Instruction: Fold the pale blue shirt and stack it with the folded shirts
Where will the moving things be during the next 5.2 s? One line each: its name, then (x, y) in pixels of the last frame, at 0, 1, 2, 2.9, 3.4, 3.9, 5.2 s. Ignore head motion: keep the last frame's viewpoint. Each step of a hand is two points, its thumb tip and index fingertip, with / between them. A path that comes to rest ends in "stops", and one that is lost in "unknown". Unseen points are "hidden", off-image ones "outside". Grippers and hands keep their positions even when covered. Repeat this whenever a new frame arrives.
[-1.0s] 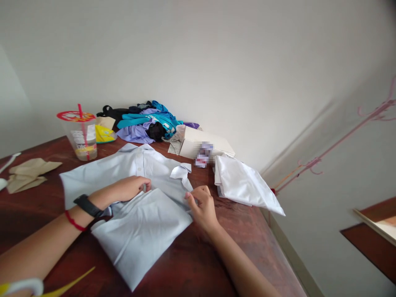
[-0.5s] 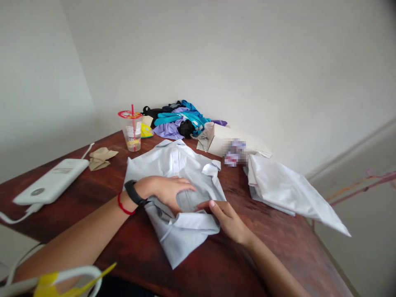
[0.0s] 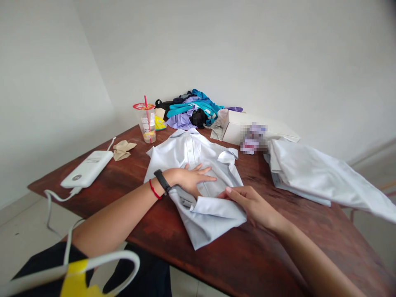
pale blue shirt: (198, 183) (204, 194) (200, 181) (199, 179) (200, 179) hidden (190, 189)
left hand: (201, 201)/(217, 180) (209, 192)/(218, 180) (202, 168)/(207, 167) (213, 183)/(218, 192) (211, 178)/(216, 184) unknown
right hand: (224, 188)/(220, 204) (268, 278)/(219, 260) (256, 206)/(225, 215) (254, 206)/(223, 210) (255, 206)/(223, 209) (242, 186)/(219, 193) (242, 186)/(220, 180)

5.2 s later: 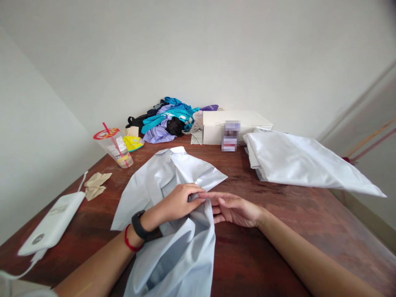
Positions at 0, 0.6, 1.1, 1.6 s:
pale blue shirt: (170, 216) (176, 215) (183, 213) (158, 210)

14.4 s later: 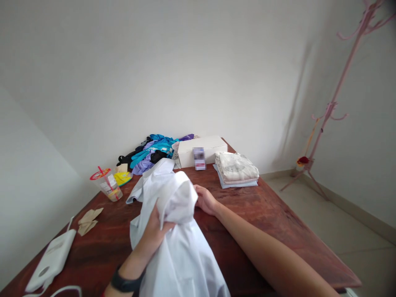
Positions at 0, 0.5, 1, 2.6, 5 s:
white collared shirt: (179, 243) (127, 205) hidden (149, 191) (149, 191)
left hand: (180, 215)/(175, 200) (130, 135)/(112, 122) unknown

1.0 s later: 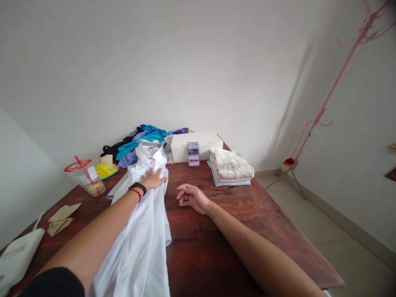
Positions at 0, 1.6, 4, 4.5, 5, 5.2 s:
right hand: (183, 189)/(179, 189) (171, 202)/(167, 192) (168, 201)/(162, 198) (170, 199)/(162, 199) stops

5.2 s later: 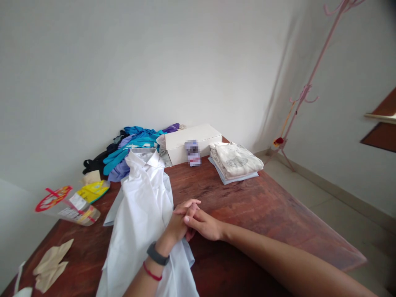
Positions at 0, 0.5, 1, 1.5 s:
right hand: (185, 217)/(173, 214) (184, 219)/(174, 213) (184, 218)/(174, 213) (186, 212)/(181, 193)

